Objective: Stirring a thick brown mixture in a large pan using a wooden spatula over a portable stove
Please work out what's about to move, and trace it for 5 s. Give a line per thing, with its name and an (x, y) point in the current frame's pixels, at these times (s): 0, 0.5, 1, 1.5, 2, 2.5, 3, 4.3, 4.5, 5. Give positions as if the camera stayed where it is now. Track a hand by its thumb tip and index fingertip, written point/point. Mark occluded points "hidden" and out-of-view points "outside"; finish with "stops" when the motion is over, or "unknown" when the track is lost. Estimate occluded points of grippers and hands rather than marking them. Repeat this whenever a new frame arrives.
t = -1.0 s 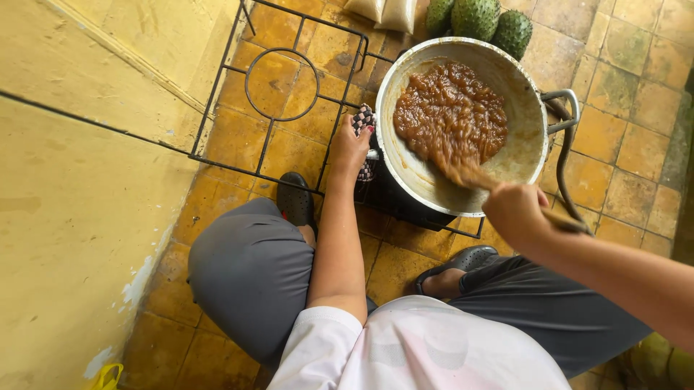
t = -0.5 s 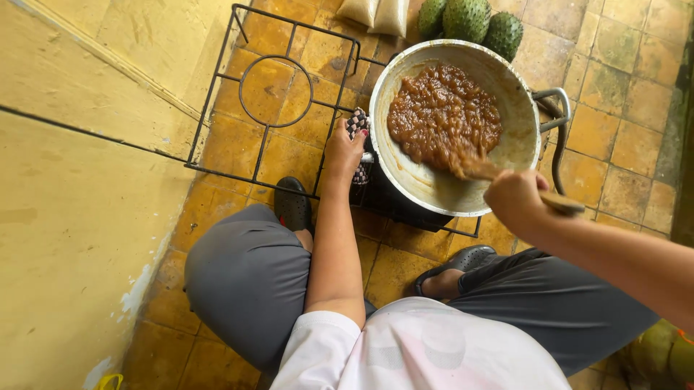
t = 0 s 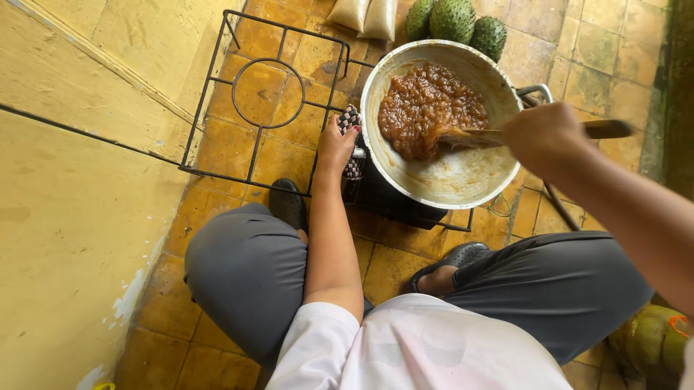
wooden spatula: (510, 135) (521, 141) (533, 167) (502, 105) (494, 135) (500, 158) (540, 127) (489, 152) (517, 147) (488, 184)
thick brown paste: (430, 110) (427, 115) (432, 111) (418, 111) (420, 130) (420, 132) (422, 130) (450, 107) (437, 112) (437, 112)
left hand: (356, 128)/(333, 113) (354, 130)/(339, 124) (350, 130)/(331, 122) (347, 140)/(324, 126) (348, 130)/(335, 129) (339, 129)/(343, 130) (338, 133)/(339, 138) (342, 128)/(335, 130) (343, 128)/(336, 130) (344, 130)/(342, 127)
right hand: (540, 147)/(541, 154) (524, 145)/(532, 152) (534, 173)/(542, 180) (496, 112)/(506, 105) (512, 133)/(499, 126) (516, 163)/(509, 155) (547, 126)/(553, 131) (497, 145)/(477, 148) (529, 148)/(501, 154) (491, 180)/(474, 200)

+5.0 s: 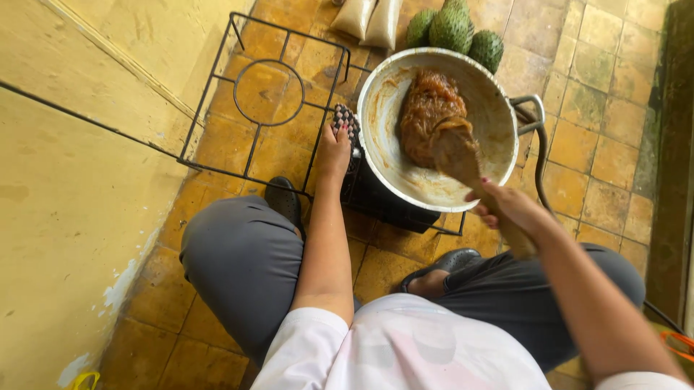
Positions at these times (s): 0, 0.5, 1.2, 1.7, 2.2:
wooden spatula: (480, 186) (551, 131) (419, 147) (492, 150) (475, 147)
thick brown paste: (433, 116) (433, 116) (422, 95) (444, 113) (431, 123)
right hand: (483, 182)/(466, 202) (557, 134)/(568, 144) (421, 142)/(413, 159) (497, 140)/(481, 144) (480, 140)/(459, 156)

